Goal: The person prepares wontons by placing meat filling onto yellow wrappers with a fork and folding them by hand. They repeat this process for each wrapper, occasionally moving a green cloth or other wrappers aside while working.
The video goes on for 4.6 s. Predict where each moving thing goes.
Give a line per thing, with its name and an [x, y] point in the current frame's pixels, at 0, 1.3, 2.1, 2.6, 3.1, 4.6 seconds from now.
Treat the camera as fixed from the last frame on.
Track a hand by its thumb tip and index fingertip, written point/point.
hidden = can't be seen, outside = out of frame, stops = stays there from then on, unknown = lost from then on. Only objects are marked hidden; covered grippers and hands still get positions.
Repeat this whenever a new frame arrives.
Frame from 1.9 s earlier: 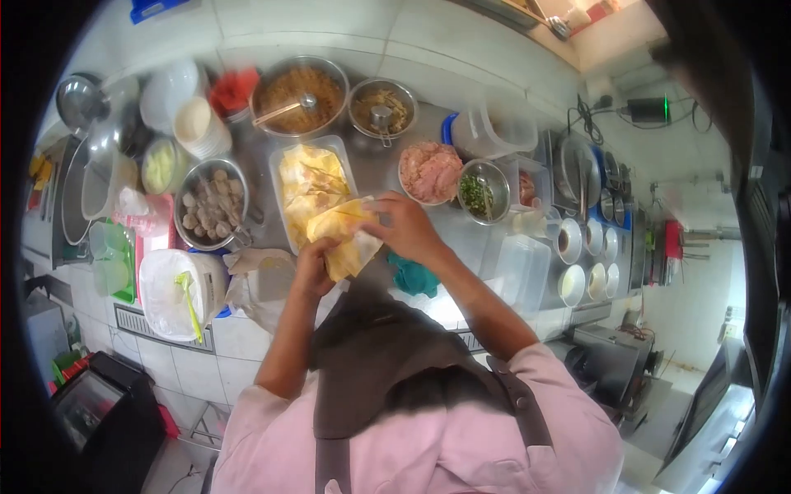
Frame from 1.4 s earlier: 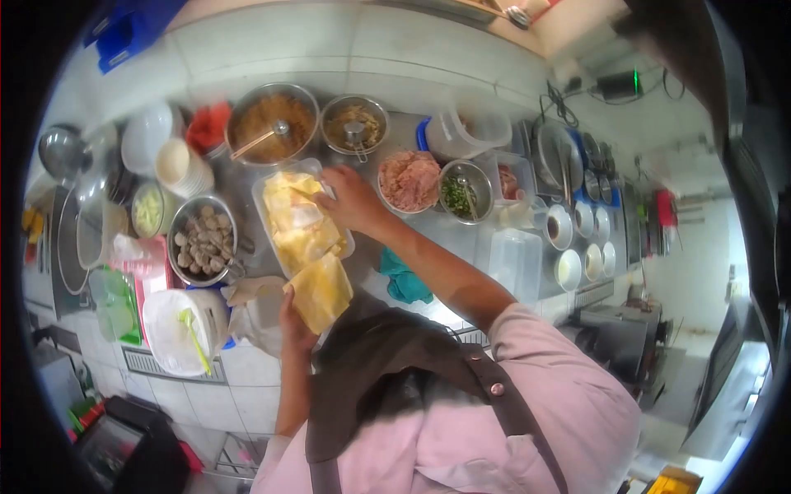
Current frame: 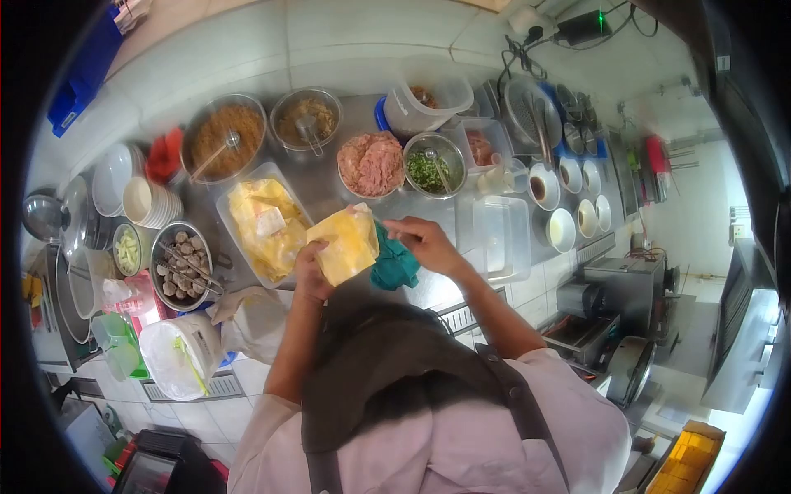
stack of yellow wonton wrappers: [344, 245] [328, 240] [324, 241] [311, 270] [316, 306] [315, 257]
metal fork: [382, 222] [365, 229] [365, 232] [296, 236] [280, 205] [388, 207]
yellow wonton: [352, 222] [333, 219] [321, 219] [306, 238] [262, 226] hidden
left hand: [322, 242]/[338, 227] [312, 238]/[326, 219] [323, 224]/[323, 216] [272, 250]/[301, 235] [301, 307]/[310, 292] [300, 264]/[308, 242]
right hand: [402, 237]/[384, 222] [383, 239]/[369, 228] [388, 245]/[380, 230] [314, 253]/[315, 236] [269, 221]/[272, 204] [399, 213]/[389, 205]

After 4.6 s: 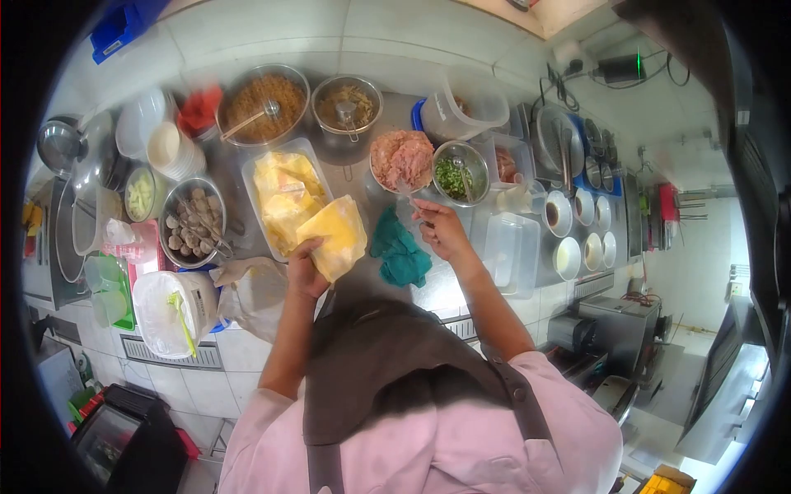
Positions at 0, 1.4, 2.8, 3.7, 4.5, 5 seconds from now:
stack of yellow wonton wrappers: [334, 238] [336, 280] [209, 458] [194, 480] [192, 490] [190, 481]
metal fork: [413, 204] [380, 249] [186, 464] [171, 471] stops
left hand: [318, 241]/[329, 222] [300, 282]/[326, 241] [211, 471]/[198, 447] [195, 489]/[177, 467] outside/[178, 479] [192, 492]/[175, 468]
right hand: [422, 211]/[414, 202] [407, 259]/[390, 245] [186, 467]/[185, 458] [170, 475]/[167, 463] [170, 479]/[167, 468] [176, 479]/[173, 470]

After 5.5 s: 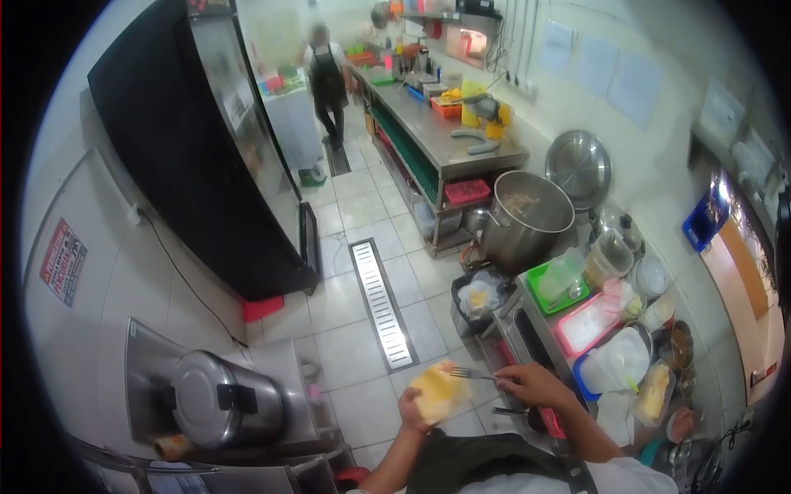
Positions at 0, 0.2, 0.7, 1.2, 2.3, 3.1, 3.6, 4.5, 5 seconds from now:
stack of yellow wonton wrappers: [439, 391] [440, 388] [448, 395] [449, 403] [504, 398] [621, 429] [635, 433] [662, 424] [667, 419]
metal fork: [480, 375] [482, 376] [487, 383] [486, 390] [560, 388] [679, 439] [670, 436] [679, 420] [676, 419]
left hand: [419, 390]/[444, 367] [420, 387]/[445, 363] [426, 394]/[453, 370] [429, 402]/[454, 377] [487, 389]/[509, 378] [623, 414]/[626, 412] [637, 419]/[640, 416] [664, 411]/[665, 406] [670, 406]/[670, 401]
right hand: [500, 385]/[497, 377] [504, 385]/[499, 377] [507, 391]/[501, 385] [508, 398]/[501, 391] [576, 399]/[569, 395] [674, 449]/[678, 441] [669, 446]/[670, 441] [681, 434]/[684, 424] [678, 432]/[680, 422]

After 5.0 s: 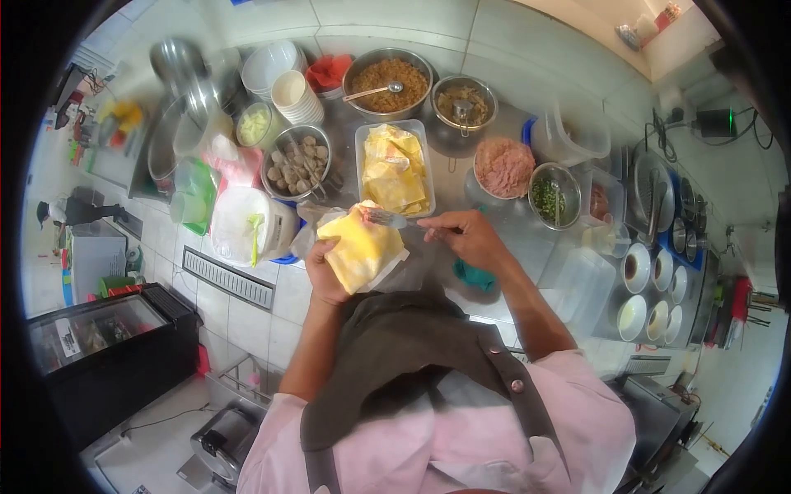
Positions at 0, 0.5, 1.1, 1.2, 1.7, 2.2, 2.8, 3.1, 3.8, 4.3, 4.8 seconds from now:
stack of yellow wonton wrappers: [361, 249] [359, 244] [347, 242] [350, 243] [353, 240] [363, 243] [363, 255] [366, 257] [358, 257] [345, 256] [363, 248]
metal fork: [403, 222] [391, 225] [404, 217] [397, 217] [381, 226] [411, 177] [383, 228] [373, 232] [348, 225] [411, 116] [425, 158]
left hand: [328, 241]/[353, 212] [339, 238]/[358, 217] [319, 233]/[343, 208] [322, 233]/[347, 208] [329, 230]/[352, 208] [339, 233]/[360, 214] [341, 233]/[364, 221] [354, 231]/[368, 223] [325, 235]/[355, 228] [328, 248]/[344, 235] [351, 246]/[360, 229]
right hand: [440, 234]/[421, 221] [423, 244]/[407, 231] [435, 229]/[419, 220] [427, 226]/[412, 218] [415, 244]/[398, 228] [400, 217]/[403, 206] [386, 241]/[373, 233] [384, 244]/[371, 236] [367, 238]/[374, 224] [416, 136]/[426, 137] [423, 172]/[435, 178]

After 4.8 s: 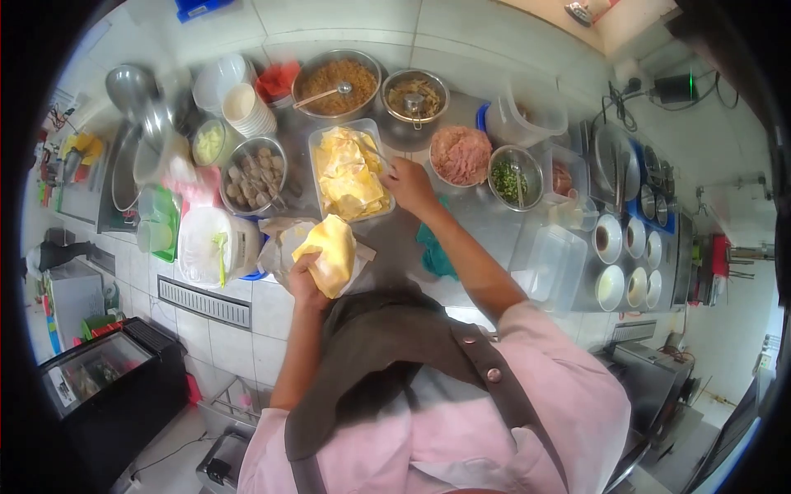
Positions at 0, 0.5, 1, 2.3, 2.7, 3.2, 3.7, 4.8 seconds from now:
stack of yellow wonton wrappers: [328, 254] [305, 274] [315, 266] [318, 249] [330, 245] [330, 249] [340, 246] [336, 247]
metal fork: [379, 156] [314, 177] hidden [440, 194] [486, 181] [472, 193] [429, 204] [375, 212]
left hand: [315, 253]/[322, 236] [292, 276]/[303, 251] [298, 265]/[308, 243] [307, 259]/[315, 228] [315, 257]/[325, 227] [316, 260]/[327, 232] [321, 252]/[337, 226] [308, 247]/[331, 218]
right hand: [379, 170]/[391, 174] [333, 182]/[335, 176] [344, 151]/[337, 146] [452, 206]/[450, 202] [490, 201]/[485, 182] [482, 206]/[477, 192] [445, 221]/[436, 213] [417, 223]/[392, 211]

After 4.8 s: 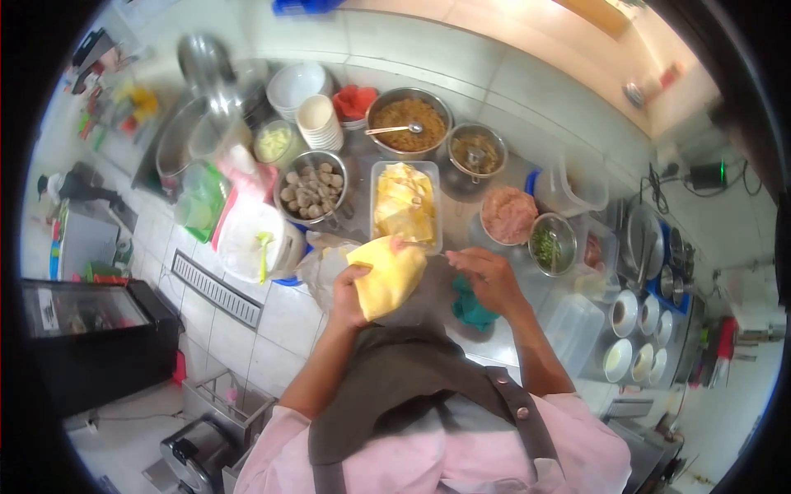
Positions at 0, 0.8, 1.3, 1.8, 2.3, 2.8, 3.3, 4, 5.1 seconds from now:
stack of yellow wonton wrappers: [387, 275] [367, 273] [368, 276] [373, 290] [353, 289] [360, 267] [351, 298] [234, 373] [258, 378]
metal fork: [433, 252] [403, 259] [398, 265] [382, 264] [406, 189] [386, 231] [376, 265] [255, 366] [355, 272]
yellow wonton: hidden [373, 250] [362, 252] [372, 267] [400, 212] hidden hidden hidden hidden
left hand: [362, 268]/[387, 247] [355, 267]/[373, 232] [369, 256]/[365, 240] [367, 278]/[374, 253] [345, 283]/[366, 272] [348, 265]/[356, 252] [352, 304]/[352, 283] [219, 356]/[232, 334] [249, 370]/[256, 356]
right hand: [467, 270]/[449, 254] [432, 277]/[419, 262] [425, 280]/[415, 269] [383, 273]/[388, 259] [406, 212]/[417, 195] [369, 267]/[384, 264] [359, 286]/[370, 286] [257, 390]/[249, 359] [347, 290]/[351, 285]

